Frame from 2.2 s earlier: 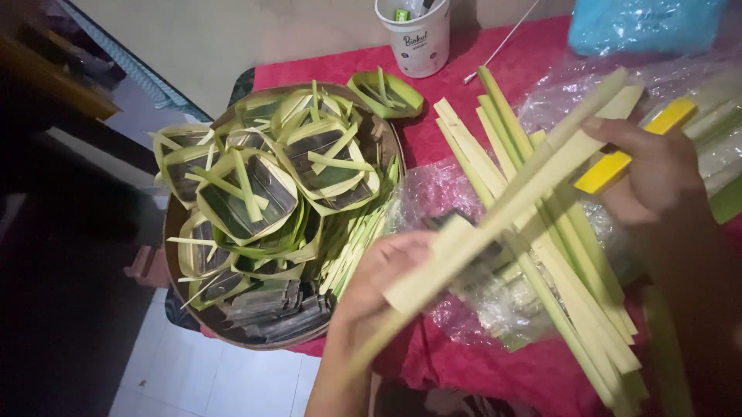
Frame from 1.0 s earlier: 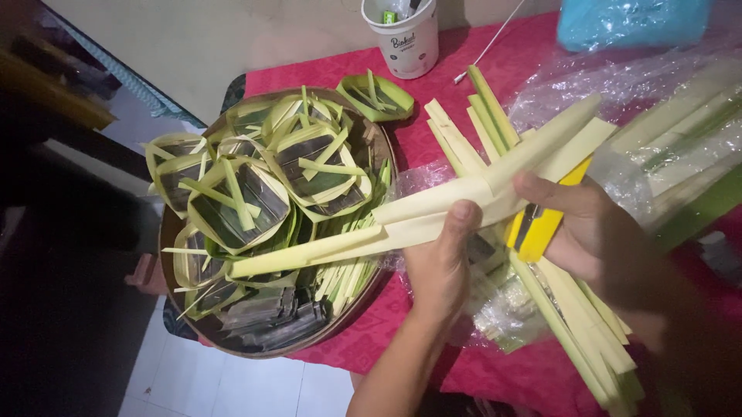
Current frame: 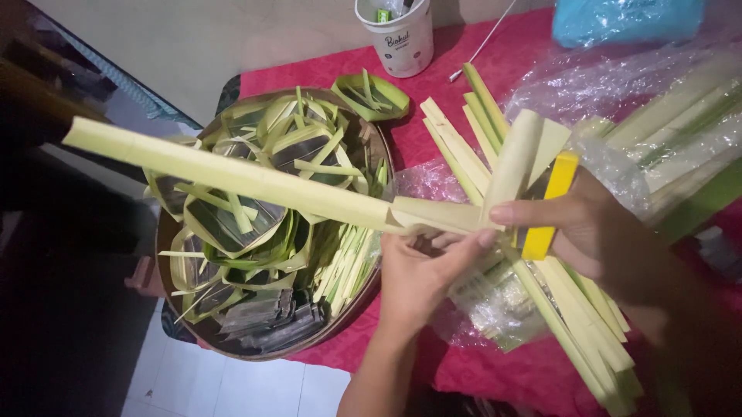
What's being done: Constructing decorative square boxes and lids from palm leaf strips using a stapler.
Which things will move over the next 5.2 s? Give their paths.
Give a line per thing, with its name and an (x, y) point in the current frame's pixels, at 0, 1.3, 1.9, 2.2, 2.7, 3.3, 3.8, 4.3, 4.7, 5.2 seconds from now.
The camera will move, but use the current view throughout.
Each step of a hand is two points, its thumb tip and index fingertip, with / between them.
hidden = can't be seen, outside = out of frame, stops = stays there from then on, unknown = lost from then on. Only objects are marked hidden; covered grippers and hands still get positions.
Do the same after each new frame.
yellow stapler: (547, 208) (496, 203) (516, 202) (527, 203) (508, 237) (494, 225) (484, 243) (481, 187) (503, 211) (516, 202)
pale palm leaf strips forming a box frame: (423, 208) (426, 198) (410, 207) (418, 207) (431, 203) (433, 208) (507, 184) (441, 206) (440, 209) (448, 202)
left hand: (485, 237)/(477, 218) (456, 239)/(442, 211) (439, 212)/(439, 201) (440, 213)/(445, 208) (456, 234)/(453, 220) (452, 252)/(449, 238) (449, 252)/(453, 230) (457, 244)/(437, 208) (450, 225)/(433, 193) (442, 222)/(450, 215)
right hand: (502, 212)/(482, 184) (476, 220)/(466, 182) (494, 224)/(505, 195) (489, 225)/(512, 182) (505, 248)/(495, 217) (485, 262)/(488, 213) (478, 263)/(471, 238) (486, 212)/(473, 188) (488, 230)/(488, 194) (482, 237)/(500, 180)

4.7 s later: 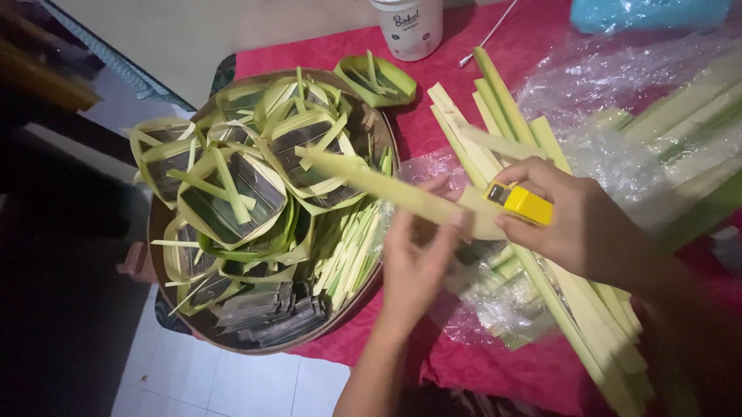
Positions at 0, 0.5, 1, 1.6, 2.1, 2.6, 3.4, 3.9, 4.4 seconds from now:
yellow stapler: (519, 203) (535, 194) (520, 223) (504, 222) (495, 241) (530, 207) (529, 206) (541, 195) (528, 207)
pale palm leaf strips forming a box frame: (452, 199) (462, 192) (463, 187) (467, 181) (498, 187) (479, 186) (472, 181) (477, 164) (474, 160)
left hand: (464, 218)/(446, 182) (454, 213)/(463, 206) (472, 237)/(472, 219) (463, 247)/(460, 221) (461, 249)/(466, 223) (458, 244)/(451, 216) (451, 205)/(423, 188) (451, 206)/(450, 206) (461, 214)/(439, 190)
right hand: (503, 223)/(504, 184) (497, 230)/(519, 170) (493, 252)/(499, 200) (497, 259)/(490, 203) (480, 271)/(484, 229) (540, 237)/(518, 198) (500, 228)/(505, 187) (498, 222)/(529, 166) (501, 233)/(513, 177)

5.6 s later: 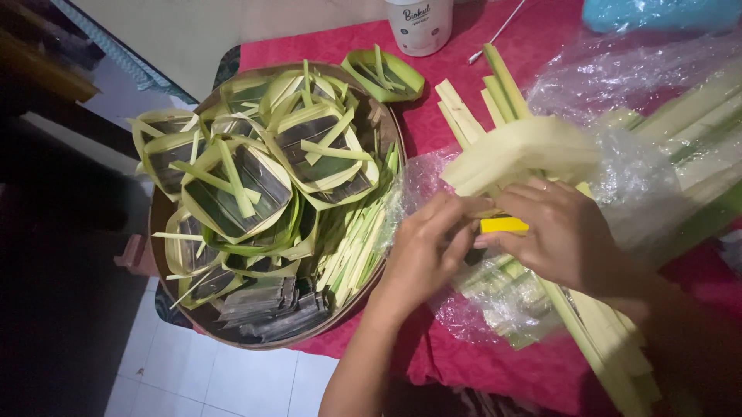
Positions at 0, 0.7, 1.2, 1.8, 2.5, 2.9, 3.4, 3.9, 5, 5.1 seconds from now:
yellow stapler: (502, 225) (551, 188) (543, 196) (558, 183) (547, 244) (521, 232) (498, 219) (652, 153) (485, 217) (476, 218)
pale palm leaf strips forming a box frame: (516, 160) (493, 152) (494, 156) (480, 165) (509, 189) (498, 191) (397, 180) (449, 202) (419, 227) (419, 227)
dark square leaf piece: hidden hidden hidden hidden hidden hidden (461, 225) (570, 131) (426, 249) (417, 252)
left hand: (469, 230)/(484, 202) (437, 189)/(423, 158) (460, 207)/(466, 192) (474, 223)/(474, 206) (487, 247)/(485, 237) (476, 241)/(475, 231) (394, 234)/(388, 226) (447, 261)/(451, 247) (401, 251)/(399, 237) (393, 251)/(393, 237)
right hand: (484, 244)/(494, 207) (511, 213)/(522, 181) (504, 229)/(516, 186) (548, 204)/(538, 172) (534, 280)/(509, 232) (502, 253)/(493, 230) (489, 247)/(480, 211) (591, 155)/(600, 128) (444, 238)/(452, 202) (435, 238)/(444, 203)

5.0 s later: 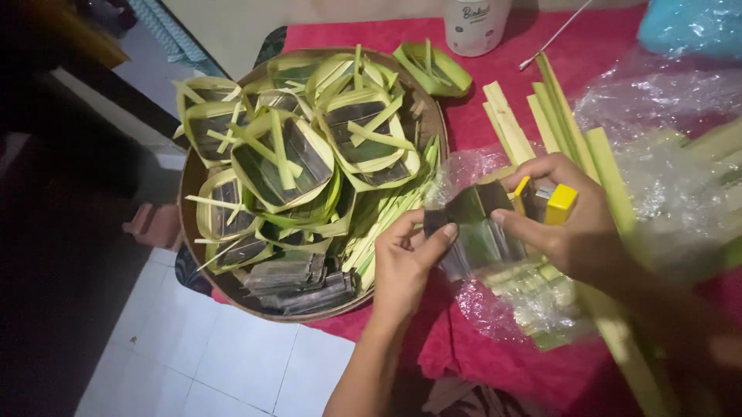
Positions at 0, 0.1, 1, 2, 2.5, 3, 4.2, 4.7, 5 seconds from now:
yellow stapler: (545, 202) (535, 202) (362, 260) (366, 236) (433, 186) (533, 215) (579, 226) (563, 241) (543, 260)
dark square leaf piece: (475, 232) (465, 234) (301, 240) (278, 252) (379, 240) (487, 247) (506, 248) (503, 242) (508, 246)
pair of short thin leaf strips: hidden hidden hidden hidden (397, 221) (501, 244) (520, 233) (509, 232) (529, 239)
left hand: (450, 231)/(447, 218) (442, 230)/(441, 217) (286, 244)/(285, 227) (267, 257)/(262, 242) (368, 241)/(368, 227) (477, 244)/(485, 231) (507, 243)/(513, 241) (501, 247)/(502, 243) (517, 263)/(532, 234)
right hand: (498, 220)/(512, 185) (489, 220)/(503, 186) (381, 251)/(377, 248) (386, 229)/(347, 222) (399, 226)/(402, 186) (504, 238)/(507, 206) (529, 235)/(555, 200) (554, 257)/(546, 232) (525, 281)/(520, 250)

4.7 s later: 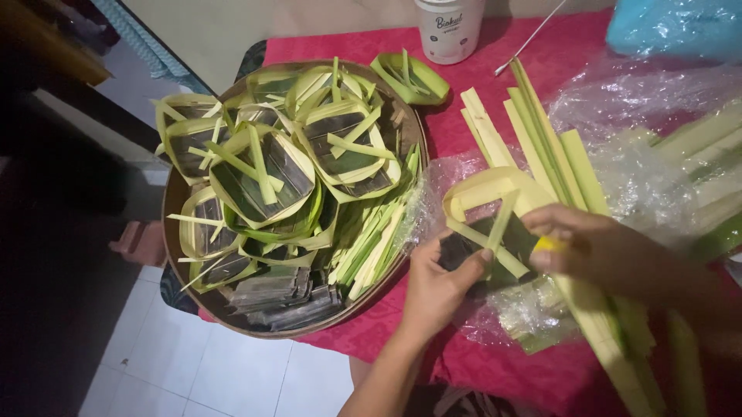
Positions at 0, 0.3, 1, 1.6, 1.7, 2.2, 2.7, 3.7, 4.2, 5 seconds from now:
yellow stapler: (548, 246) (529, 265) (565, 240) (562, 203) (549, 212) (523, 241) (561, 211) (539, 196) (578, 185) (543, 212)
dark square leaf piece: (489, 249) (494, 253) (492, 241) (492, 229) (490, 225) (489, 237) (487, 220) (491, 214) (496, 209) (493, 222)
pair of short thin leaf strips: (494, 240) (513, 246) (494, 232) (495, 216) (494, 216) (514, 222) (490, 211) (497, 202) (496, 196) (500, 216)
left hand: (487, 254)/(487, 250) (503, 270)/(517, 241) (486, 250)/(490, 229) (488, 230)/(482, 212) (487, 230)/(482, 211) (497, 243)/(491, 220) (480, 228)/(476, 204) (472, 226)/(437, 185) (461, 216)/(458, 205) (454, 239)/(452, 199)
right hand: (540, 262)/(531, 237) (512, 287)/(506, 255) (528, 216)/(521, 221) (535, 219)/(537, 183) (538, 218)/(527, 191) (515, 255)/(500, 229) (529, 206)/(516, 195) (515, 206)/(534, 169) (523, 206)/(553, 164) (518, 221)/(523, 200)

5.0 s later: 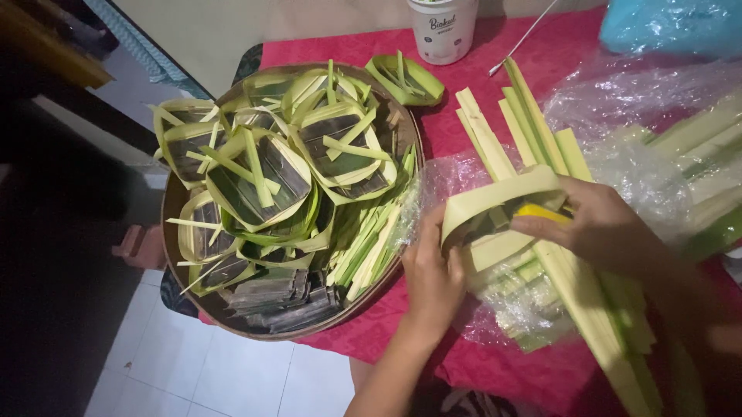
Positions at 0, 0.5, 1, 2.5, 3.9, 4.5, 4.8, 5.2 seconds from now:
yellow stapler: (540, 214) (536, 201) (488, 215) (672, 180) (603, 187) (590, 200) (591, 198) (618, 172)
pale palm leaf strips forming a box frame: (501, 214) (496, 206) (487, 219) (372, 35) (387, 48) stops
dark square leaf piece: (489, 225) (489, 204) hidden (371, 38) (385, 46) stops
pair of short thin leaf strips: (496, 219) (488, 198) hidden (379, 36) (387, 41) stops
long yellow-green palm leaf strips: hidden hidden hidden (566, 209) (553, 196) (533, 185) (523, 185) (506, 165)
left hand: (451, 243)/(448, 202) (454, 224)/(447, 213) (452, 219)/(446, 207) (345, 29)/outside (540, 208)/(534, 206) (527, 205)/(531, 204) (514, 208)/(514, 204) (495, 191)/(493, 190)
right hand: (515, 224)/(519, 202) (528, 210)/(521, 195) (507, 212)/(467, 176) (681, 140)/(643, 144) (573, 193)/(592, 175) (551, 214)/(563, 196) (557, 207)/(570, 190) (579, 187)/(588, 165)

